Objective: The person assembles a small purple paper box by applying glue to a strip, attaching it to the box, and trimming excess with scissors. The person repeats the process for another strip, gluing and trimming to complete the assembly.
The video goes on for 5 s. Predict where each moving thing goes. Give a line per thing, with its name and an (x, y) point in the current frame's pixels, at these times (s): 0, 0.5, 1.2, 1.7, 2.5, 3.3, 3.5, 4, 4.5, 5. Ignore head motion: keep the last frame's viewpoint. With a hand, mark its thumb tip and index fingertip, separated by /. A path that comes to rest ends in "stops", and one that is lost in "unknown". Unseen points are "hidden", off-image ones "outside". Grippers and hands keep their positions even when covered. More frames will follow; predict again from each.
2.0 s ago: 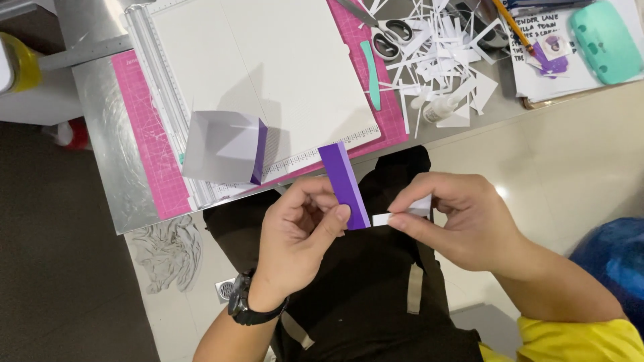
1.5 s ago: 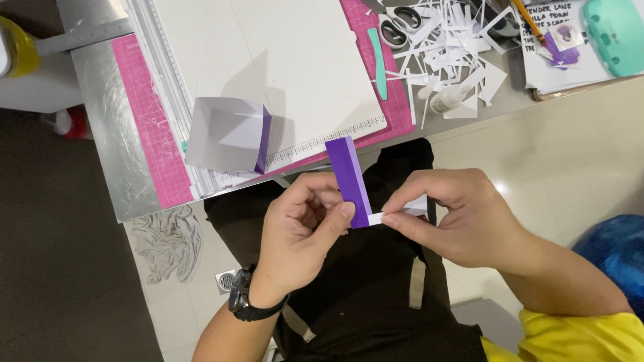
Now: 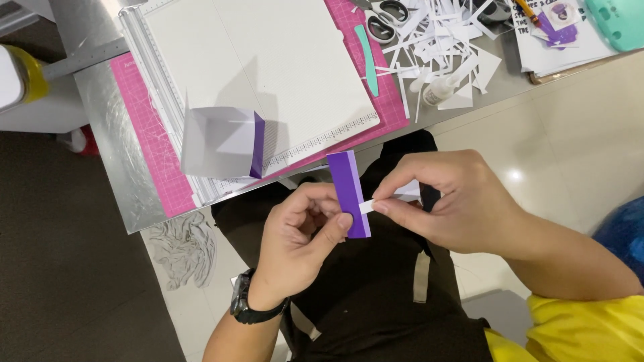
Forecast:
purple paper strip: (348, 194) (349, 196) (351, 199) (351, 201) (357, 205) (363, 207) (361, 208) (360, 204) stops
white paper glue spreader: (394, 197) (396, 212) (398, 199) (397, 196) (402, 180) (408, 162) (419, 153) (422, 181) (415, 202) (413, 212)
left hand: (349, 217)/(349, 200) (349, 218)/(350, 200) (350, 221)/(351, 204) (351, 223)/(352, 205) (355, 226)/(357, 210) (360, 228)/(362, 213) (359, 227)/(360, 213) (359, 223)/(360, 208) stops
right hand: (375, 205)/(378, 204) (379, 217)/(380, 222) (378, 205)/(380, 210) (377, 200)/(378, 202) (382, 185)/(383, 182) (387, 168)/(387, 165) (399, 158)/(403, 155) (402, 188)/(404, 184) (397, 208)/(397, 206) (393, 217)/(394, 218)

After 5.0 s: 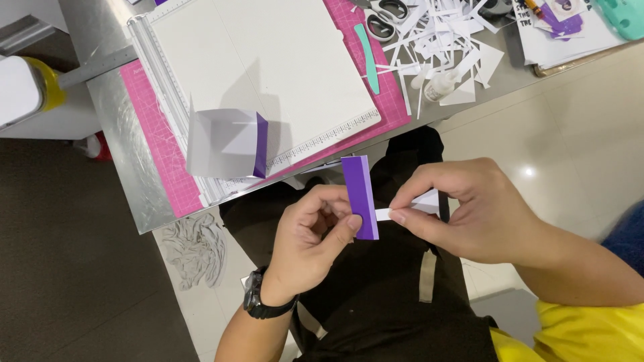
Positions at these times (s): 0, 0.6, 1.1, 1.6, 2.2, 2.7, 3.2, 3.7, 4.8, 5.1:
purple paper strip: (360, 197) (361, 196) (366, 203) (365, 206) (311, 198) (297, 198) (298, 203) (299, 205) (234, 202) (216, 211)
white paper glue spreader: (413, 207) (413, 199) (412, 177) (420, 157) (590, 45) (472, 119) (503, 79) (466, 71) hidden hidden
left hand: (358, 218)/(361, 200) (359, 217)/(362, 200) (361, 220)/(367, 203) (362, 224)/(365, 208) (313, 216)/(312, 200) (300, 214)/(297, 198) (302, 219)/(300, 205) (302, 219)/(299, 205) (235, 222)/(232, 213) (202, 229)/(204, 225)
right hand: (394, 213)/(394, 213) (396, 206)/(396, 204) (393, 180)/(395, 180) (398, 161)/(400, 156) (599, 44)/(627, 26) (472, 126)/(475, 133) (498, 85)/(498, 91) (458, 84)/(454, 80) (338, 169)/(331, 154) (288, 213)/(277, 198)

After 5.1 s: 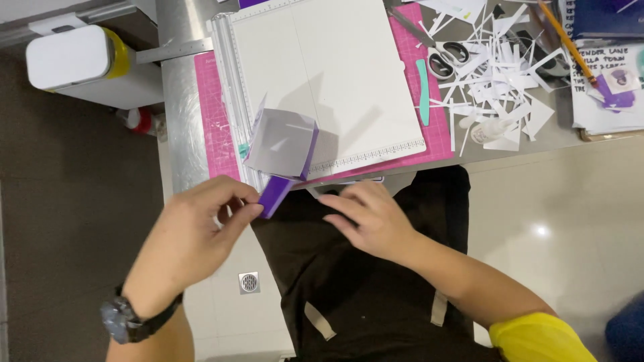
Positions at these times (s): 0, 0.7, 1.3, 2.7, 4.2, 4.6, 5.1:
purple paper strip: (274, 196) (296, 211) (317, 277) (350, 304) (348, 258) stops
partly folded purple paper box: (282, 144) (331, 225) (370, 300) (363, 279) (369, 262) (369, 259) (370, 256)
left hand: (259, 210)/(260, 207) (275, 220)/(275, 238) (313, 291)/(308, 293) (340, 314)/(340, 317) (343, 270)/(336, 284) (343, 269)/(337, 282) (343, 268)/(338, 274)
right hand: (328, 214)/(323, 198) (347, 213)/(353, 214) (387, 260)/(400, 271) (369, 278)/(371, 262) (351, 304)/(372, 214) (349, 298)/(372, 213) (349, 296)/(374, 212)

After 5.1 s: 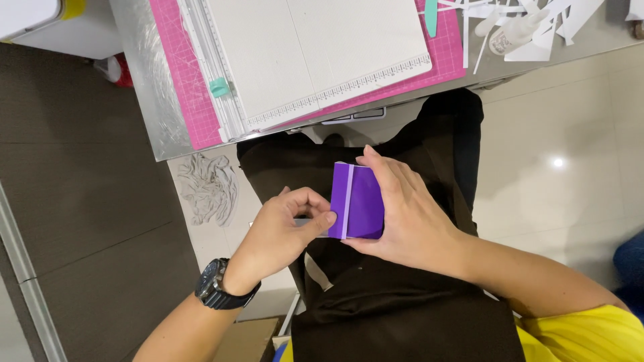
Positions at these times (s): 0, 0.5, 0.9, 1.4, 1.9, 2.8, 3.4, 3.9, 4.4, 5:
right hand: (343, 243)/(366, 151) (344, 241)/(361, 155) (340, 243)/(357, 159) (343, 250)/(357, 172) (345, 247)/(365, 209) stops

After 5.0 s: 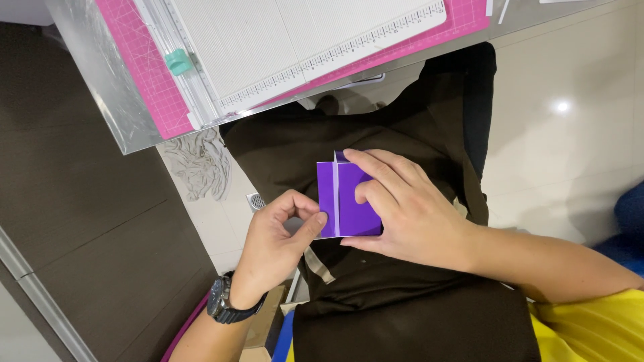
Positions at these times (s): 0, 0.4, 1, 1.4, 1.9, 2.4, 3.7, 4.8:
purple paper strip: (328, 199) (327, 199) (327, 200) (327, 200) (329, 199) (329, 198) (163, 169) outside
partly folded purple paper box: (357, 195) (357, 195) (358, 196) (358, 196) (359, 195) (359, 194) outside outside
left hand: (325, 215)/(321, 220) (324, 215)/(320, 219) (324, 216)/(320, 220) (324, 216)/(320, 220) (325, 215)/(322, 219) (325, 214)/(322, 218) (190, 193)/(187, 176) (285, 23)/(284, 30)
right hand: (342, 243)/(368, 204) (341, 242)/(369, 203) (343, 244)/(368, 204) (342, 243)/(368, 204) (343, 243)/(369, 202) (343, 242)/(370, 202) outside outside

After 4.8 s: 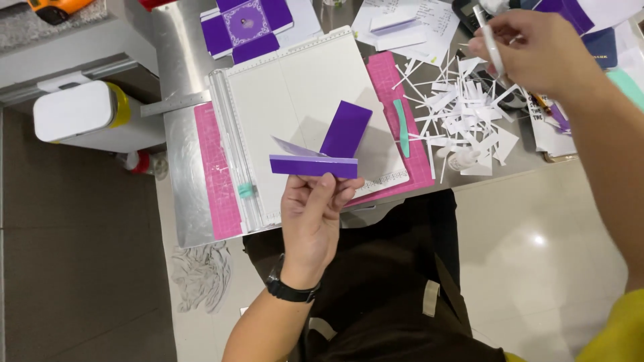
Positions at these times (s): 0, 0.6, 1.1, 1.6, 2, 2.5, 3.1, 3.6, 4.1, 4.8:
purple paper strip: (314, 166) (363, 136) (372, 139) (373, 141) (372, 141) (372, 143) (372, 144) (375, 143) (379, 142) (404, 114)
scissors with black and white handles: (490, 45) (418, 187) (417, 192) (417, 193) (416, 193) (414, 192) (414, 192) (416, 191) (419, 191) (468, 172)
left hand: (329, 179)/(328, 182) (382, 146)/(374, 152) (391, 145)/(384, 150) (393, 148)/(387, 151) (393, 149)/(386, 153) (390, 148)/(385, 153) (391, 150)/(385, 154) (392, 150)/(387, 154) (399, 147)/(391, 152) (426, 122)/(416, 130)
right hand: (472, 43)/(476, 42) (406, 215)/(409, 187) (403, 216)/(410, 190) (402, 215)/(409, 189) (401, 215)/(406, 188) (401, 213)/(407, 187) (401, 213)/(407, 188) (403, 213)/(408, 190) (405, 212)/(411, 188) (469, 203)/(441, 176)

